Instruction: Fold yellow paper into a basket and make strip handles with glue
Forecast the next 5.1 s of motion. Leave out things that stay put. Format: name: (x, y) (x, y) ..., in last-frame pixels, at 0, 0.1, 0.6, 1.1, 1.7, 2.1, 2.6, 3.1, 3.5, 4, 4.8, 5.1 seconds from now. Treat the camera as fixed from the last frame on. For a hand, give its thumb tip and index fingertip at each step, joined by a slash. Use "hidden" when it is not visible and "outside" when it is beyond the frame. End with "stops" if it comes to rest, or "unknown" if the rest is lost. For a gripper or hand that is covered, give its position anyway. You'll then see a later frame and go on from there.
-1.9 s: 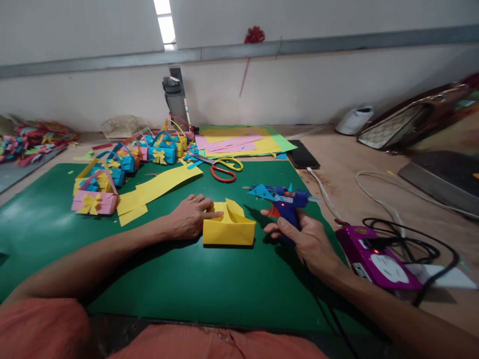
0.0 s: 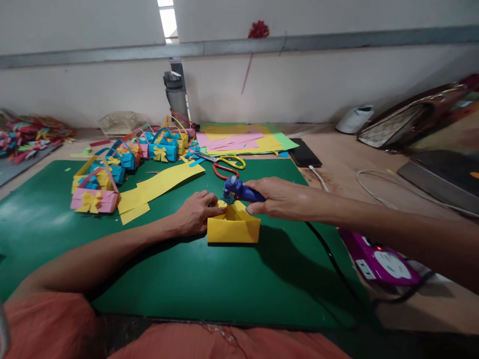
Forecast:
blue hot glue gun: (239, 190) (239, 190) (241, 190) (244, 183) (279, 181) (263, 183) stops
left hand: (220, 221)/(227, 212) (221, 221)/(226, 212) (220, 221)/(226, 212) (220, 220)/(226, 213) (219, 220)/(225, 213) (220, 219)/(225, 213) (219, 218)/(224, 213) (217, 218)/(223, 213) (210, 215)/(219, 215) (211, 217)/(223, 211) (221, 221)/(224, 207) (221, 221)/(224, 206)
right hand: (250, 208)/(260, 206) (250, 207)/(259, 204) (251, 209)/(259, 206) (249, 200)/(253, 198) (299, 190)/(284, 172) (273, 189)/(266, 170) (262, 218)/(240, 206) (254, 225)/(238, 211) (256, 228)/(239, 216) (259, 222)/(232, 212) (238, 214)/(225, 204) (239, 213)/(226, 203)

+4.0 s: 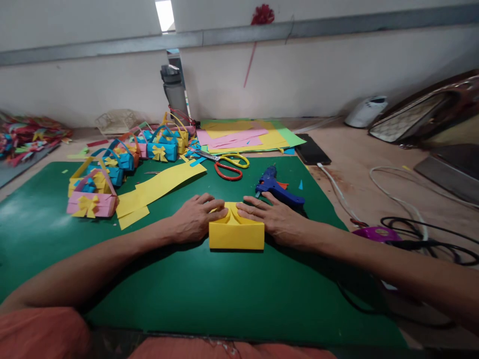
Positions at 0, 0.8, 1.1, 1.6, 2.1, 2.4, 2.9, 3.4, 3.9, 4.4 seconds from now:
left hand: (213, 220)/(226, 213) (224, 225)/(227, 209) (224, 224)/(227, 208) (225, 225)/(229, 209) (220, 223)/(231, 214) (215, 221)/(231, 216) (215, 220)/(232, 216) (214, 221)/(231, 216) (216, 221)/(230, 216) (215, 216)/(223, 210)
right hand: (264, 225)/(236, 214) (242, 216)/(228, 205) (242, 215)/(228, 205) (248, 214)/(230, 207) (253, 217)/(232, 212) (255, 218)/(233, 215) (256, 220)/(233, 215) (251, 216)/(233, 211) (242, 199)/(230, 194) (251, 187)/(242, 191)

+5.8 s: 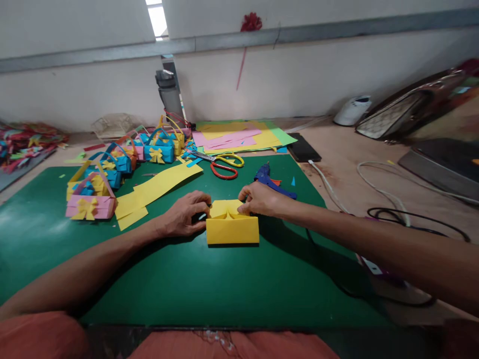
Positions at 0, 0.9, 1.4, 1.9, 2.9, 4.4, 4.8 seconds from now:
folded yellow paper basket: (232, 223) (230, 220) (238, 210) (243, 199) (255, 199) (234, 196) (236, 198)
left hand: (208, 220)/(209, 217) (212, 212)/(218, 194) (217, 211)/(223, 206) (230, 202)/(232, 207) (204, 194)/(200, 203) (226, 209)/(226, 228) (228, 212)/(227, 231)
right hand: (237, 210)/(238, 204) (238, 201)/(237, 194) (249, 187)/(256, 176) (254, 195)/(250, 186) (263, 191)/(256, 190) (236, 223)/(242, 222) (236, 225)/(242, 227)

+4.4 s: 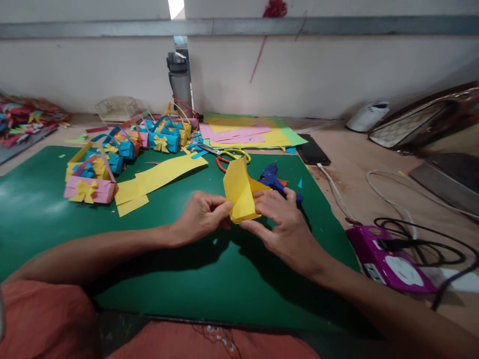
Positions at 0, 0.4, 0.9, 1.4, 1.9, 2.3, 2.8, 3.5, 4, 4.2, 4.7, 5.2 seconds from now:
folded yellow paper basket: (242, 192) (244, 194) (245, 195) (246, 195) (247, 196) stops
left hand: (232, 204)/(231, 224) (234, 207)/(231, 227) (232, 211)/(231, 227) (234, 214)/(233, 228) (237, 219)/(238, 230) (232, 223)/(230, 236) (235, 222)/(231, 236) (235, 213)/(233, 224) (236, 218)/(238, 228) (240, 221)/(241, 229) (238, 219)/(234, 230) (233, 209)/(232, 217)
right hand: (241, 219)/(247, 219) (241, 221)/(247, 225) (243, 222)/(240, 229) (242, 222)/(242, 230) (242, 222)/(241, 228) (243, 222)/(245, 230) (241, 224)/(246, 229) (239, 224)/(246, 233) (241, 224)/(244, 233) (239, 223)/(244, 231) (237, 224)/(242, 230) (245, 213)/(248, 212)

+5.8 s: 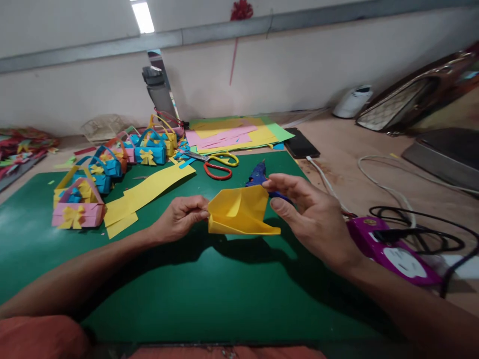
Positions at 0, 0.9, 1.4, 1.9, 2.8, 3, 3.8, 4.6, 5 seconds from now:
folded yellow paper basket: (241, 212) (231, 230) (222, 232) (222, 230) (231, 217) (230, 218) (234, 213) (236, 214) (236, 216)
left hand: (210, 212)/(207, 220) (218, 229)/(219, 237) (213, 221)/(214, 231) (213, 223)/(216, 231) (214, 215)/(207, 222) (218, 213)/(218, 217) (215, 220)/(210, 223) (216, 223)/(224, 220) (219, 225)/(222, 224)
right hand: (269, 195)/(268, 178) (245, 214)/(212, 200) (235, 216)/(197, 196) (234, 215)/(202, 205) (243, 200)/(210, 179) (235, 201)/(213, 185) (219, 189)/(208, 160) (239, 183)/(231, 157) (246, 207)/(241, 178)

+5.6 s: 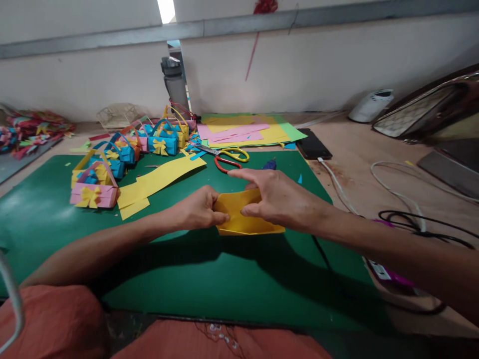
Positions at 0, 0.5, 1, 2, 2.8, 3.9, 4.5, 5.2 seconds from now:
folded yellow paper basket: (242, 215) (239, 220) (237, 221) (236, 220) (239, 196) (240, 203) (254, 187) (253, 189)
left hand: (227, 220)/(221, 223) (221, 221)/(218, 225) (226, 215)/(219, 219) (223, 212)/(224, 217) (236, 202)/(236, 194) (236, 203)/(235, 203) (235, 207)/(236, 199) (233, 198)/(236, 205)
right hand: (246, 207)/(226, 171) (243, 207)/(220, 191) (237, 206)/(222, 200) (230, 203)/(216, 185) (256, 219)/(252, 190) (258, 213)/(263, 213) (262, 203)/(264, 196) (261, 204)/(263, 198)

